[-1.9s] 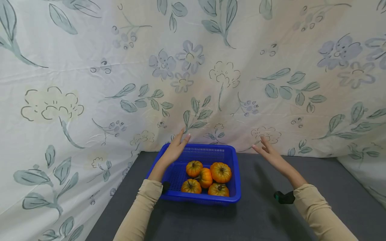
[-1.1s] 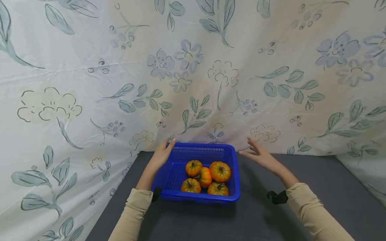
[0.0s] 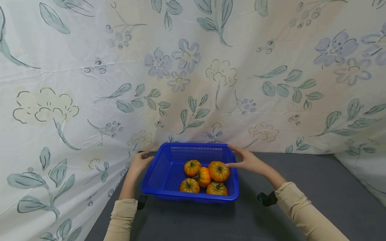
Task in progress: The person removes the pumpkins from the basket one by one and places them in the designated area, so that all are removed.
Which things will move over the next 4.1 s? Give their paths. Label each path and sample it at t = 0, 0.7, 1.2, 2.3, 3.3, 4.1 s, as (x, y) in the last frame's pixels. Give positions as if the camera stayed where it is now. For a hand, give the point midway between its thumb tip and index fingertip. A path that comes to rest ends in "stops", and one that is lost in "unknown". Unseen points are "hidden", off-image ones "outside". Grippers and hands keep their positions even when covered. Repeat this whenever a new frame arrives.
left hand: (151, 156) (148, 164) (149, 167) stops
right hand: (228, 155) (222, 159) (219, 163) (219, 169) (216, 172) (216, 172)

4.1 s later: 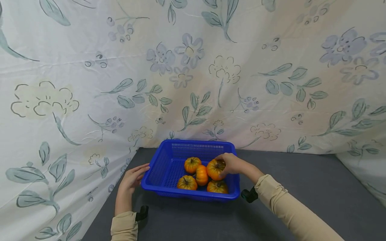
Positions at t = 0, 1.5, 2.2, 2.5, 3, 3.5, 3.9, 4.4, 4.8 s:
small orange pumpkin: (217, 169) (219, 160) (223, 155) (226, 153) (230, 151) (235, 150) (239, 150) (245, 152) (248, 155)
right hand: (217, 170) (222, 159) (226, 153) (229, 151) (233, 149) (238, 149) (242, 149) (248, 151) (250, 154)

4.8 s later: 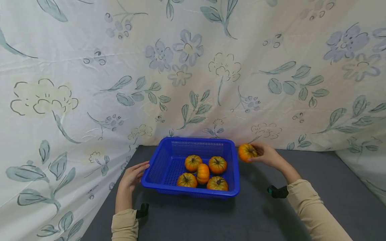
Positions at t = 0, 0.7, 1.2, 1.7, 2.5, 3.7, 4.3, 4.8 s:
small orange pumpkin: (247, 153) (252, 160) (255, 163) stops
right hand: (250, 152) (256, 160) (258, 163) (259, 164) (257, 162) (249, 150) (237, 144) (228, 143)

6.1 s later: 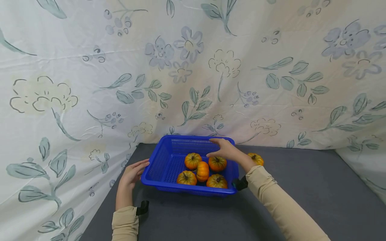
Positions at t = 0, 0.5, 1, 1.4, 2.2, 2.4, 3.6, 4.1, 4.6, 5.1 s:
small orange pumpkin: (203, 171) (203, 171) (203, 171) (203, 171) (203, 171) (203, 171) (203, 170) (202, 167) (202, 163) (204, 160)
right hand: (209, 148) (205, 158) (204, 166) (203, 167) (201, 167) (202, 167) (201, 167) (201, 164) (202, 161) (204, 158)

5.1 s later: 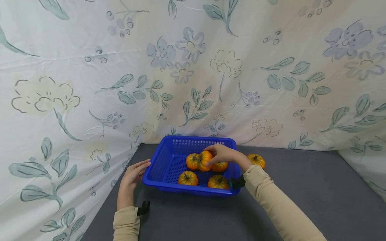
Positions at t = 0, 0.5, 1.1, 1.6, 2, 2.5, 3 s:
small orange pumpkin: (205, 161) (208, 157) (217, 152) (225, 149) (233, 147) (245, 145) (255, 147)
right hand: (205, 158) (210, 154) (219, 148) (230, 145) (239, 144) (251, 143) (262, 145)

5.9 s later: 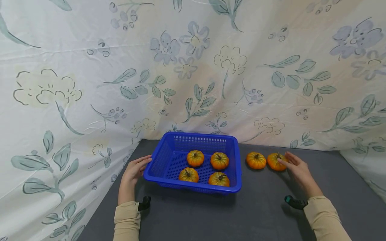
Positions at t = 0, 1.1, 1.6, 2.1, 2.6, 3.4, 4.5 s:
right hand: (286, 155) (267, 137) (248, 132) (234, 133) (223, 136) (203, 154) (192, 170)

